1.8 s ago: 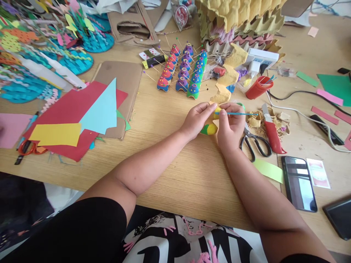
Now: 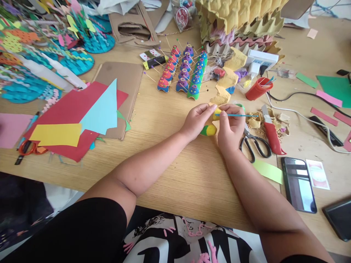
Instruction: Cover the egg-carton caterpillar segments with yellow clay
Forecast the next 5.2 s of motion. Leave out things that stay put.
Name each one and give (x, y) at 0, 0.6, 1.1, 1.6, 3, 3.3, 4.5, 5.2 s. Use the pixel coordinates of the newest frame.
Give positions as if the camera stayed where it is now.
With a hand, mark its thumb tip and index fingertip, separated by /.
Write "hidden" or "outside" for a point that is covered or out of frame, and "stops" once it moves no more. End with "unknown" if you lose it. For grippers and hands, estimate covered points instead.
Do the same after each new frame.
egg-carton strip with yellow and green clay: (224, 92) (220, 94) (219, 94) (217, 93) (216, 92) (215, 92) (214, 93) (218, 95)
left hand: (222, 100)/(208, 115) (218, 95)/(209, 112) (215, 93)/(209, 109) (211, 91)/(210, 107) (209, 90)/(209, 105) (208, 90)/(209, 104) (205, 87)/(210, 102) (207, 88)/(212, 101)
right hand: (222, 113)/(221, 114) (216, 114)/(218, 115) stops

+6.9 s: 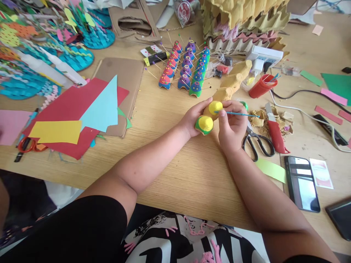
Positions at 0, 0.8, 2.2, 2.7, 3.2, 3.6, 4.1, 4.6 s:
egg-carton strip with yellow and green clay: (224, 94) (224, 93) (228, 88) (226, 86) (229, 86) (231, 83) (233, 83) (230, 83)
thin blue sculpting tool: (236, 113) (238, 113) (245, 108) (244, 110) (240, 116) hidden hidden hidden
left hand: (211, 97)/(219, 97) (213, 97)/(218, 99) (214, 94)/(225, 94) (215, 92)/(222, 98) (217, 96)/(220, 101) (219, 99)/(220, 106) (220, 101)/(214, 109) (219, 102)/(215, 108)
right hand: (220, 111)/(221, 112) (221, 109)/(221, 111) (231, 106)/(229, 108) (237, 101)/(230, 106) (228, 100)/(219, 107) (229, 103)/(221, 107) (230, 104)/(223, 109) (229, 103)/(221, 111)

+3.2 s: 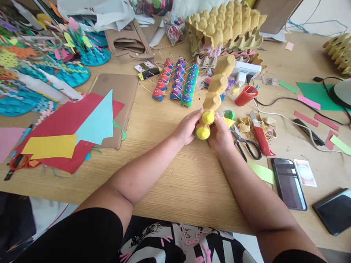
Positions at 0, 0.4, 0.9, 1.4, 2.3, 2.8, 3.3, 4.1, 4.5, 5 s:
left hand: (205, 106)/(208, 111) (207, 109)/(208, 115) (208, 111)/(204, 119) (207, 111)/(204, 117) (204, 108)/(203, 114) (203, 107)/(202, 114) (205, 108)/(204, 115) (210, 113)/(206, 118) stops

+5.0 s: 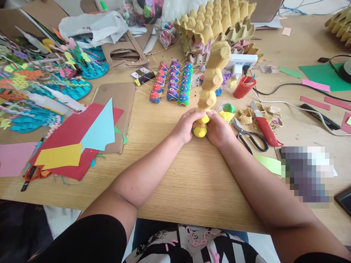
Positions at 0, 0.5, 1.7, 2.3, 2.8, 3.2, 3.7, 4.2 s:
egg-carton strip with yellow and green clay: (209, 93) (206, 95) (206, 95) (204, 97) (205, 100) stops
thin blue sculpting tool: hidden (222, 119) (221, 119) (214, 116) (219, 119) (214, 119) (216, 120) (218, 121)
left hand: (208, 109)/(205, 112) (208, 99)/(205, 111) (207, 100)/(205, 111) (200, 95)/(207, 106) (196, 103)/(205, 100) (197, 104)/(206, 102) stops
right hand: (205, 109)/(204, 114) (201, 110)/(204, 115) (205, 108)/(205, 115) (216, 99)/(205, 113) (202, 114)/(207, 107) (196, 117)/(200, 108) (198, 116)/(202, 110) (198, 118)/(203, 110)

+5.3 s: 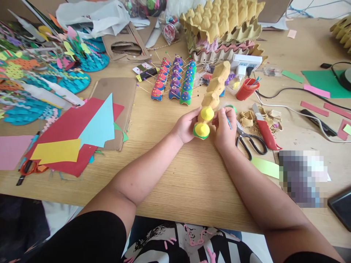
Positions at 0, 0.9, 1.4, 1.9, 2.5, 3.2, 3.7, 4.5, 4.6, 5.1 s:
egg-carton strip with yellow and green clay: (212, 99) (212, 97) (210, 100) (211, 101) (211, 100) (213, 99) (214, 100) (218, 96) (214, 97) (213, 98)
thin blue sculpting tool: (229, 123) hidden hidden (222, 121) (223, 118) (223, 121) (227, 120) stops
left hand: (203, 105)/(207, 108) (208, 104)/(208, 111) (212, 108)/(207, 112) (209, 107)/(208, 112) (208, 108)/(207, 113) (210, 109)/(208, 112) (211, 111)/(207, 115) (209, 109)/(208, 118) (209, 108)/(207, 117) (210, 113)/(205, 119)
right hand: (220, 109)/(218, 116) (215, 109)/(217, 117) (215, 110)/(216, 115) (209, 113)/(216, 117) (215, 110)/(218, 117) (211, 112)/(218, 118) (214, 112)/(219, 119) (217, 111)/(221, 118) (215, 111)/(219, 118) (213, 112)/(217, 119)

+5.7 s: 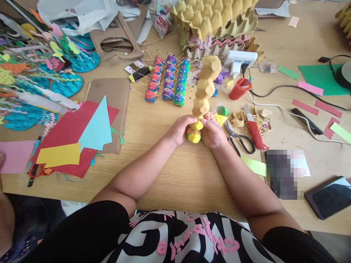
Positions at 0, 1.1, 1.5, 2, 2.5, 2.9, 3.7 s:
egg-carton strip with yellow and green clay: (202, 102) (203, 102) (202, 106) (200, 125) (197, 129) stops
thin blue sculpting tool: (216, 124) (216, 121) (214, 127) (211, 135) (231, 126) (228, 105) (226, 119)
yellow clay in clear plastic bag: (220, 120) (220, 120) (220, 120) (220, 120) (220, 120) (220, 120) (220, 111)
left hand: (198, 118)/(197, 122) (197, 108)/(200, 114) (196, 108)/(192, 106) (195, 128)/(193, 128) (189, 124)/(190, 124) (188, 122)/(189, 119) (188, 121)/(190, 118)
right hand: (200, 118)/(208, 122) (203, 112)/(210, 119) (202, 113)/(211, 120) (197, 127)/(209, 134) (221, 117)/(228, 121) (220, 106)/(224, 104) (213, 113)/(218, 106)

